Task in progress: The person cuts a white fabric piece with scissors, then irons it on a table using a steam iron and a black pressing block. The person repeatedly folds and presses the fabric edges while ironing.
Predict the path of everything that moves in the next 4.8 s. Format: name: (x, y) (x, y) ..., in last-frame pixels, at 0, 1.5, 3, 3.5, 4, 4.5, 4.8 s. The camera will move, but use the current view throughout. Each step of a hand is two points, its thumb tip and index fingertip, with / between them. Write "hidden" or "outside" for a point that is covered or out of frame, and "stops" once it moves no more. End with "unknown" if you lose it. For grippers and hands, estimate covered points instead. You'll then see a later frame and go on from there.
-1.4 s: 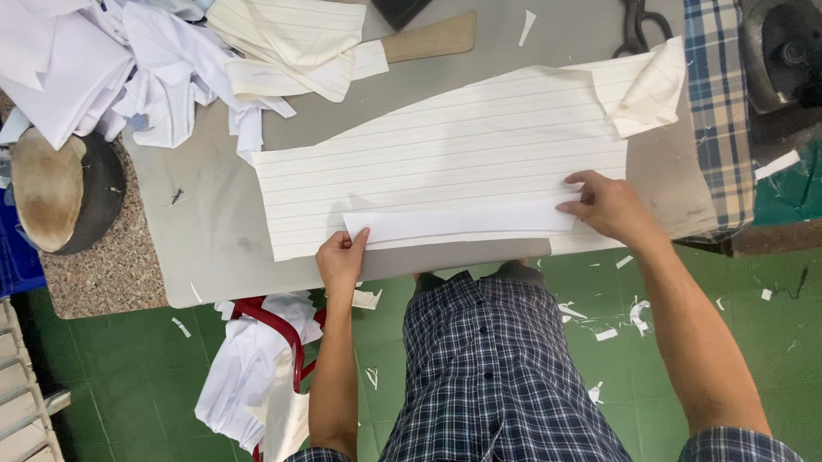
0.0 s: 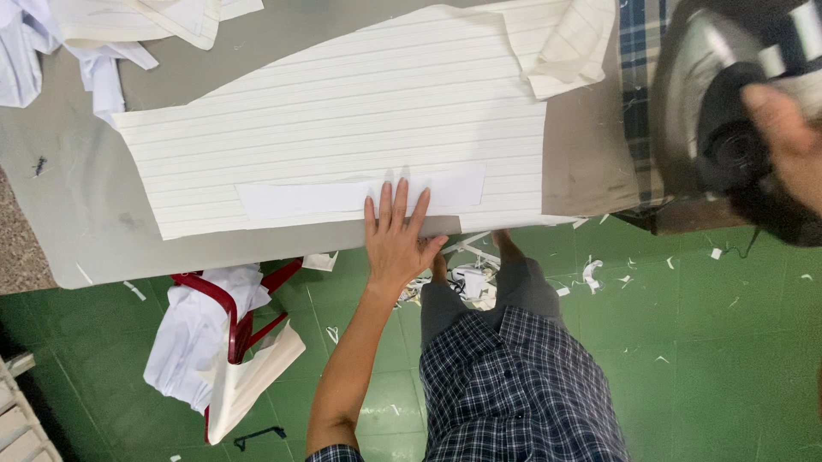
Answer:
steam iron: (751, 115) (504, 184) (491, 181) (428, 183) (411, 192) (430, 191) (413, 187)
left hand: (446, 237)/(427, 191) (452, 235)/(431, 190) (386, 219)/(357, 183) (351, 223)/(327, 182) (248, 241)/(208, 228) (329, 228)/(289, 197) (327, 229)/(297, 193)
right hand: (731, 111)/(791, 67) (472, 191)/(501, 157) (459, 188)/(496, 169) (412, 221)/(420, 176) (434, 229)/(418, 177) (518, 220)/(459, 184) (413, 223)/(399, 175)

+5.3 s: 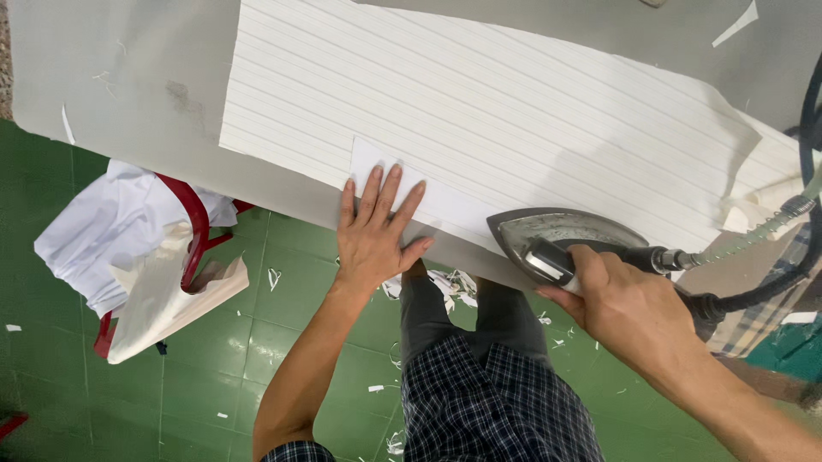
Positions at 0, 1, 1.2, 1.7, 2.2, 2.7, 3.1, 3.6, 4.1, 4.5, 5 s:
steam iron: (584, 263) (571, 257) (571, 258) (625, 281) (708, 338) (733, 350) (599, 268) (543, 252) (512, 231) (457, 197) (457, 210)
left hand: (436, 238)/(423, 183) (409, 229)/(386, 175) (407, 229)/(387, 176) (400, 227)/(382, 174) (402, 230)/(380, 177) (401, 233)/(378, 181) (422, 236)/(404, 177) (393, 226)/(368, 171) (386, 221)/(350, 165) (389, 215)/(342, 162) (265, 246)/(226, 206)
right hand: (547, 298)/(583, 256) (551, 286)/(570, 235) (548, 286)/(571, 236) (593, 310)/(626, 280) (649, 362)/(691, 337) (676, 372)/(719, 334) (546, 302)/(579, 260) (520, 278)/(538, 231) (482, 257)/(507, 204) (419, 219)/(461, 189) (511, 265)/(481, 229)

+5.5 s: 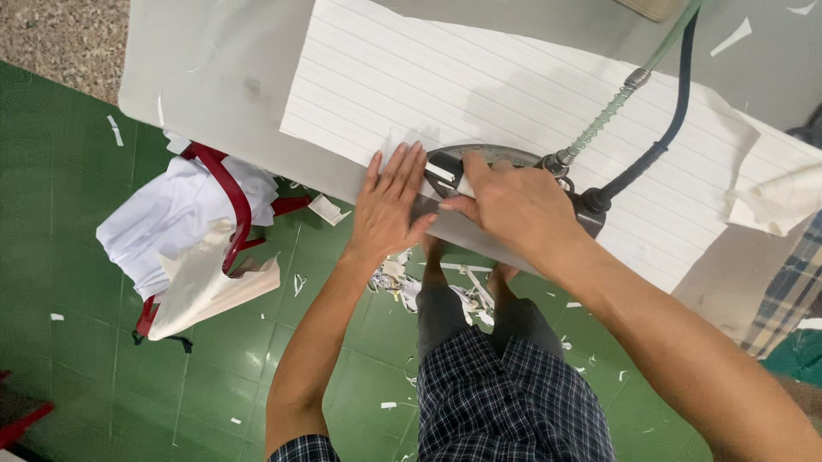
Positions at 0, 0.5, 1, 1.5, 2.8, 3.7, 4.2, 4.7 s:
steam iron: (503, 190) (630, 261) (551, 210) (494, 172) (456, 147) (448, 164) (424, 161) (389, 159)
black pressing block: hidden hidden hidden hidden hidden (607, 252) (603, 208) (553, 186)
left hand: (443, 212)/(424, 152) (443, 209)/(428, 154) (425, 197)/(407, 149) (417, 197)/(394, 150) unknown
right hand: (452, 201)/(478, 171) (592, 280)/(628, 267) (507, 226)/(542, 203) (458, 192)/(486, 156) (404, 162)/(403, 154) (401, 163)/(414, 118) (380, 164)/(414, 138) (347, 161)/(373, 140)

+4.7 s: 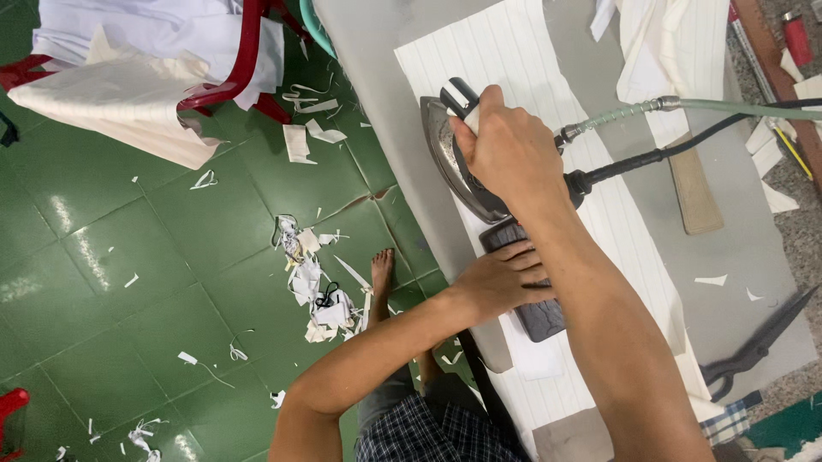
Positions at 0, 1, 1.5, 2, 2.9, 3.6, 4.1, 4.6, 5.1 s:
steam iron: (488, 154) (503, 173) (483, 137) (479, 130) (478, 133) (474, 111) (474, 78) (467, 67) (613, 159)
black pressing block: (524, 280) (526, 292) (520, 280) (520, 278) (508, 254) (511, 253) (484, 225) (484, 218) (470, 115)
left hand: (507, 308)/(558, 294) (516, 326)/(561, 300) (517, 283)/(559, 285) (519, 287)/(558, 291) (516, 287)/(533, 277) (525, 261)/(555, 257) (517, 254)/(530, 228) (508, 235)/(528, 214) (474, 139)/(490, 118)
right hand: (456, 123)/(489, 128) (461, 138)/(499, 143) (446, 101)/(487, 109) (445, 89)/(482, 97) (441, 98)/(479, 106) (418, 88)/(459, 86) (412, 69)/(445, 66) (400, 51)/(441, 38) (581, 149)/(614, 133)

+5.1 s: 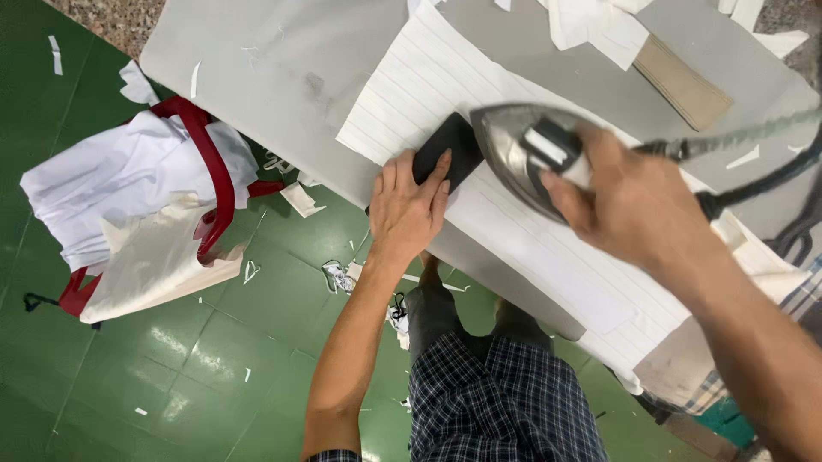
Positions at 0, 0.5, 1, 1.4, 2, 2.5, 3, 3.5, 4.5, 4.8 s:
steam iron: (578, 167) (563, 263) (593, 292) (573, 275) (631, 312) (634, 311) (630, 307) (564, 262) (631, 314) (575, 268)
black pressing block: (430, 163) (443, 170) (453, 193) (428, 168) (488, 211) (445, 176) (485, 214) (417, 150) (463, 158) (451, 145)
left hand: (445, 182)/(449, 154) (462, 202)/(456, 159) (434, 218)/(486, 183) (406, 192)/(464, 155) (463, 234)/(521, 204) (424, 202)/(481, 169) (441, 230)/(519, 212) (397, 181)/(456, 145) (460, 188)/(489, 148) (457, 174)/(465, 128)
right hand: (543, 175)/(566, 136) (516, 260)/(544, 246) (549, 288)/(588, 286) (527, 272)/(565, 267) (589, 300)/(616, 297) (592, 314)/(622, 299) (592, 318)/(617, 305) (519, 270)/(541, 248) (592, 323)/(602, 292) (535, 266)/(558, 240)

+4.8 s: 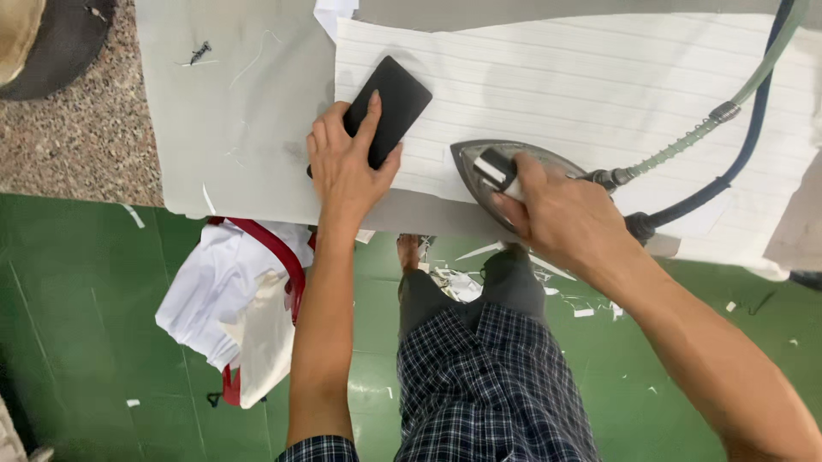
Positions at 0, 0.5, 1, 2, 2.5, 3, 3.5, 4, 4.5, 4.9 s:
steam iron: (539, 190) (511, 189) (512, 182) (697, 207) (689, 196) (695, 195) (705, 208) (764, 249) outside outside
black pressing block: (372, 122) (392, 104) (397, 114) (473, 153) (532, 167) (532, 166) (535, 168) (656, 193) (765, 210) (548, 138)
left hand: (395, 145)/(375, 100) (403, 122)/(399, 83) (422, 137)/(405, 88) (477, 187)/(510, 128) (525, 199)/(571, 140) (524, 200)/(573, 138) (527, 202)/(570, 139) (647, 228)/(690, 182) (766, 236)/(805, 194) (565, 164)/(569, 109)
right hand: (494, 206)/(515, 167) (472, 169)/(516, 184) (487, 190)/(515, 182) (682, 229)/(727, 213) (685, 221)/(725, 206) (691, 225)/(713, 191) (732, 220)/(764, 216) outside outside outside

